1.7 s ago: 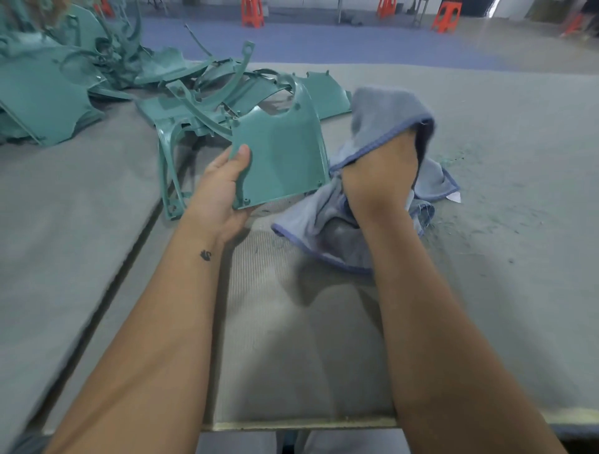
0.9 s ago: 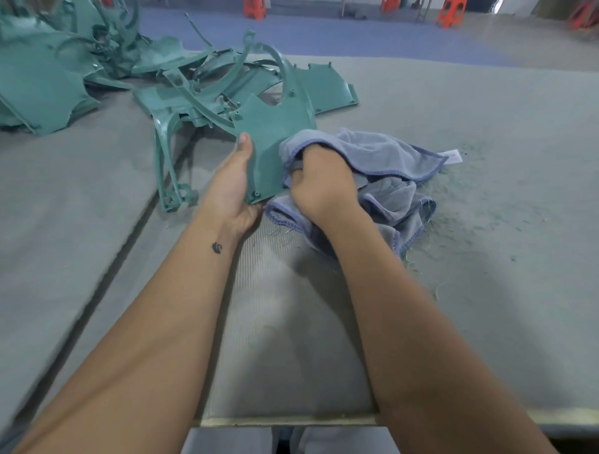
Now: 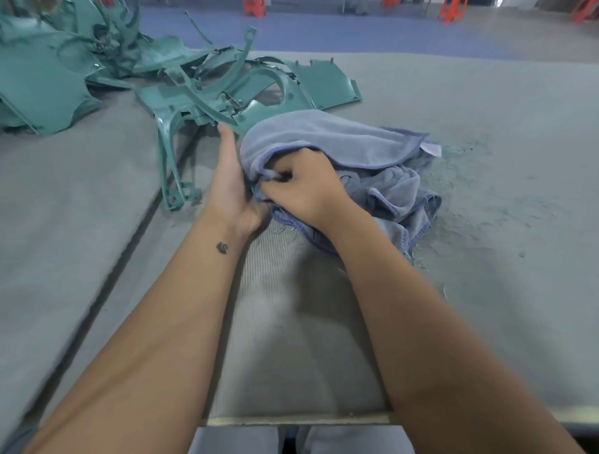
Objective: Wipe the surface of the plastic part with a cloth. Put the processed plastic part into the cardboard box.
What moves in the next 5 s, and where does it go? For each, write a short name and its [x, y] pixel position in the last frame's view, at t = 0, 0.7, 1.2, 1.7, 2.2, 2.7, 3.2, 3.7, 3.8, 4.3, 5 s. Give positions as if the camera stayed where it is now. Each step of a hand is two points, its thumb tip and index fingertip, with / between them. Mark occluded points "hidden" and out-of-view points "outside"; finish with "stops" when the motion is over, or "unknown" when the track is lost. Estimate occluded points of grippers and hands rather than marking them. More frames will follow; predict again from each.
teal plastic part with long curved arm: [267, 110] [260, 112] [282, 123] [260, 122] [320, 125] [335, 152] [318, 164] outside outside outside outside
blue-grey cloth: [360, 173] [340, 186] [336, 205] [375, 189] [362, 211] stops
left hand: [228, 124]/[290, 137] [251, 132]/[256, 123] [271, 139]/[269, 123] [251, 140]/[261, 129] [288, 162]/[305, 119] [300, 192]/[331, 165] [282, 168]/[275, 164] [480, 181]/[508, 150] [578, 224]/outside outside outside
right hand: [268, 182]/[276, 194] [348, 109]/[337, 112] [336, 107]/[341, 145] [280, 143]/[281, 166] [328, 141]/[320, 133] [396, 109]/[391, 121] [383, 139]/[373, 146] outside outside outside outside

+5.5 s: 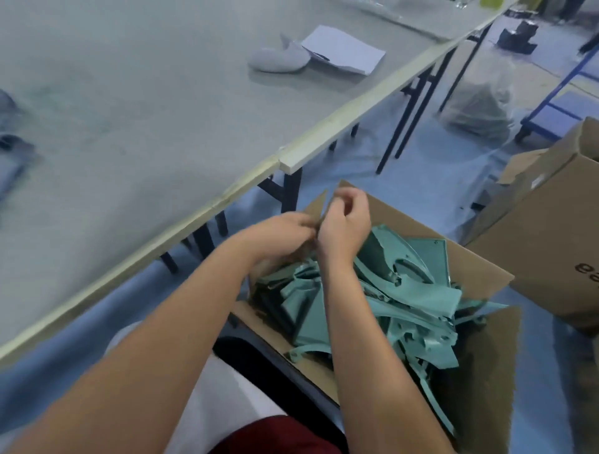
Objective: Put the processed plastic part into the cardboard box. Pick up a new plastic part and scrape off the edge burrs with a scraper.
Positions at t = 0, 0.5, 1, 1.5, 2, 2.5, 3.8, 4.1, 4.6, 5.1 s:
blue-grey cloth: [9, 150] [9, 150] outside outside outside outside outside stops
left hand: [308, 232]/[326, 235] outside outside outside outside outside outside outside outside outside
right hand: [338, 203]/[333, 193] outside outside outside outside outside outside outside outside outside

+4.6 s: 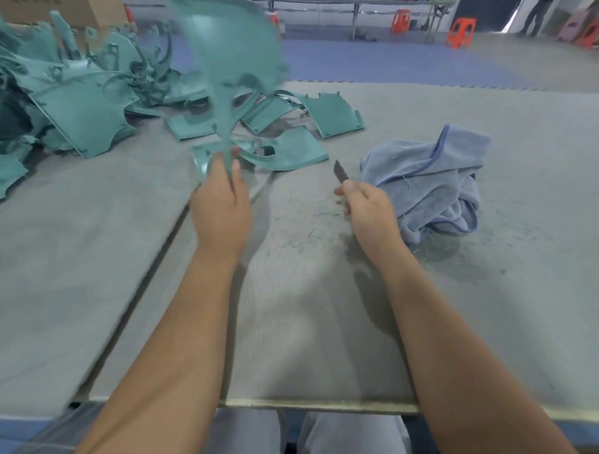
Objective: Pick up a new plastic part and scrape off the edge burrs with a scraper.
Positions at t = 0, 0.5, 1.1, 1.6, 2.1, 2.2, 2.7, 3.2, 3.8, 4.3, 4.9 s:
yellow-handled scraper knife: [345, 182] [394, 186] [394, 188] [359, 188] [366, 184] [366, 185] [367, 182] [364, 183] [389, 175] [313, 197] [320, 192]
teal plastic part with long curved arm: [229, 51] [365, 155] [351, 185] [320, 171] [304, 179] [295, 157] [291, 143] [300, 171] [324, 152] [303, 171] [306, 163]
left hand: [232, 160]/[232, 154] [311, 201]/[320, 216] [258, 197]/[270, 186] [320, 180]/[333, 189] [293, 187]/[298, 183] [277, 175]/[284, 172] [274, 168]/[271, 160] [290, 181]/[283, 179] [299, 181]/[295, 164] [279, 158]/[307, 160] [293, 180]/[301, 173]
right hand: [348, 178]/[336, 198] [402, 163]/[376, 171] [376, 177]/[379, 183] [341, 188]/[342, 189] [369, 170]/[347, 186] [368, 171]/[345, 186] [368, 174]/[361, 184] [369, 175]/[349, 191] [360, 172]/[367, 173] [296, 204]/[302, 191] [322, 185]/[325, 204]

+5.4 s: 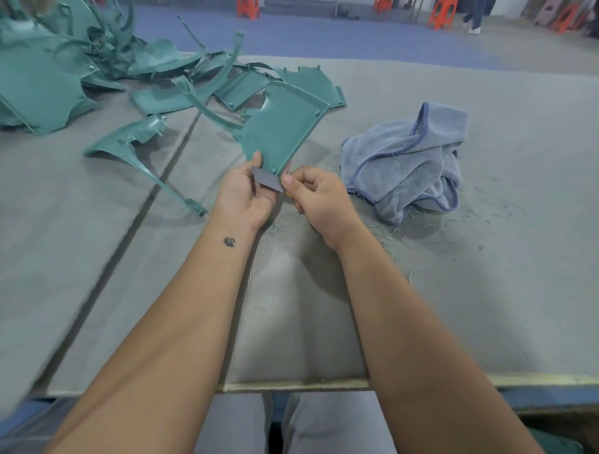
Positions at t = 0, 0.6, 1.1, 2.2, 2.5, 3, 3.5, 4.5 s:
yellow-handled scraper knife: [279, 185] [318, 160] [299, 170] [359, 155] [337, 159] [307, 169] [301, 166] [294, 171]
teal plastic part with long curved arm: [283, 126] [279, 134] [286, 137] [285, 140] [284, 140] [283, 144] [281, 139] [282, 137]
left hand: [264, 153]/[281, 145] [260, 161]/[273, 154] [266, 163]/[279, 156] [262, 162]/[271, 156] [262, 165]/[269, 156] [262, 167]/[271, 156] [260, 164]/[274, 152] [261, 163]/[278, 156]
right hand: [284, 178]/[285, 191] [323, 159]/[318, 168] [311, 163]/[309, 178] [358, 152]/[342, 154] [343, 155]/[338, 169] [315, 167]/[312, 183] [309, 167]/[307, 184] [294, 177]/[289, 182]

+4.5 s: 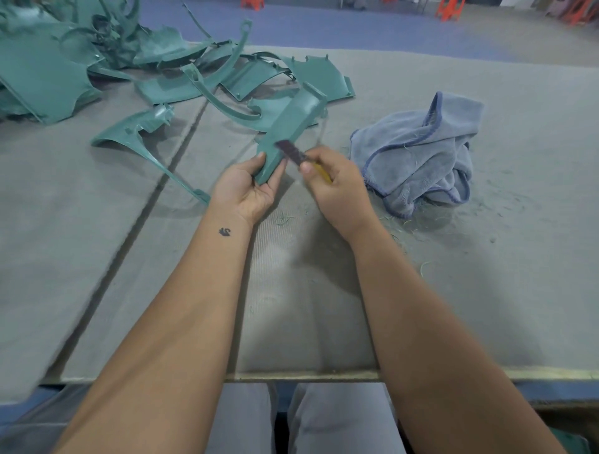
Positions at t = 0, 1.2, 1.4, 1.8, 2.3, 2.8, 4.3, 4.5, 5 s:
yellow-handled scraper knife: [304, 161] [292, 187] [322, 149] [367, 138] [332, 149] [349, 141] [343, 146] [311, 160] [319, 151]
teal plastic part with long curved arm: [292, 126] [292, 127] [295, 130] [286, 144] [284, 152] [272, 132] [280, 141] stops
left hand: [271, 153]/[288, 146] [267, 156]/[277, 141] [267, 154]/[270, 133] [241, 159]/[238, 148] [246, 159]/[243, 139] [284, 149]/[287, 147] [286, 153]/[289, 147] stops
right hand: [304, 168]/[300, 173] [293, 189]/[291, 197] [321, 158]/[322, 165] [357, 147]/[355, 147] [325, 149]/[321, 146] [342, 142]/[341, 143] [344, 144]/[337, 158] [313, 153]/[310, 171] [324, 149]/[321, 165]

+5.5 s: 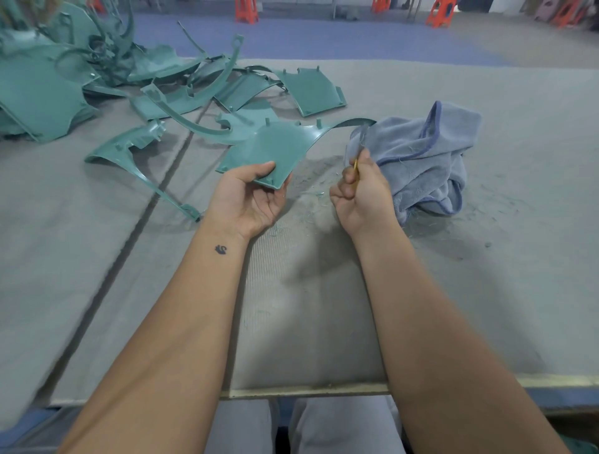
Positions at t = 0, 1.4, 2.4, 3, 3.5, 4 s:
yellow-handled scraper knife: [358, 154] [360, 158] [301, 156] [316, 178] [316, 165] [334, 148]
teal plastic part with long curved arm: [273, 152] [249, 147] [204, 138] [299, 123] [312, 140] [301, 131]
left hand: [277, 168]/[282, 156] [249, 163]/[252, 159] [165, 151]/[198, 133] [280, 149]/[297, 188] [260, 138]/[294, 137] [309, 211]/[309, 197]
right hand: [357, 153]/[352, 161] [359, 151]/[355, 158] [314, 159]/[318, 166] [309, 166]/[306, 172] [310, 168]/[309, 176] [343, 152]/[318, 158]

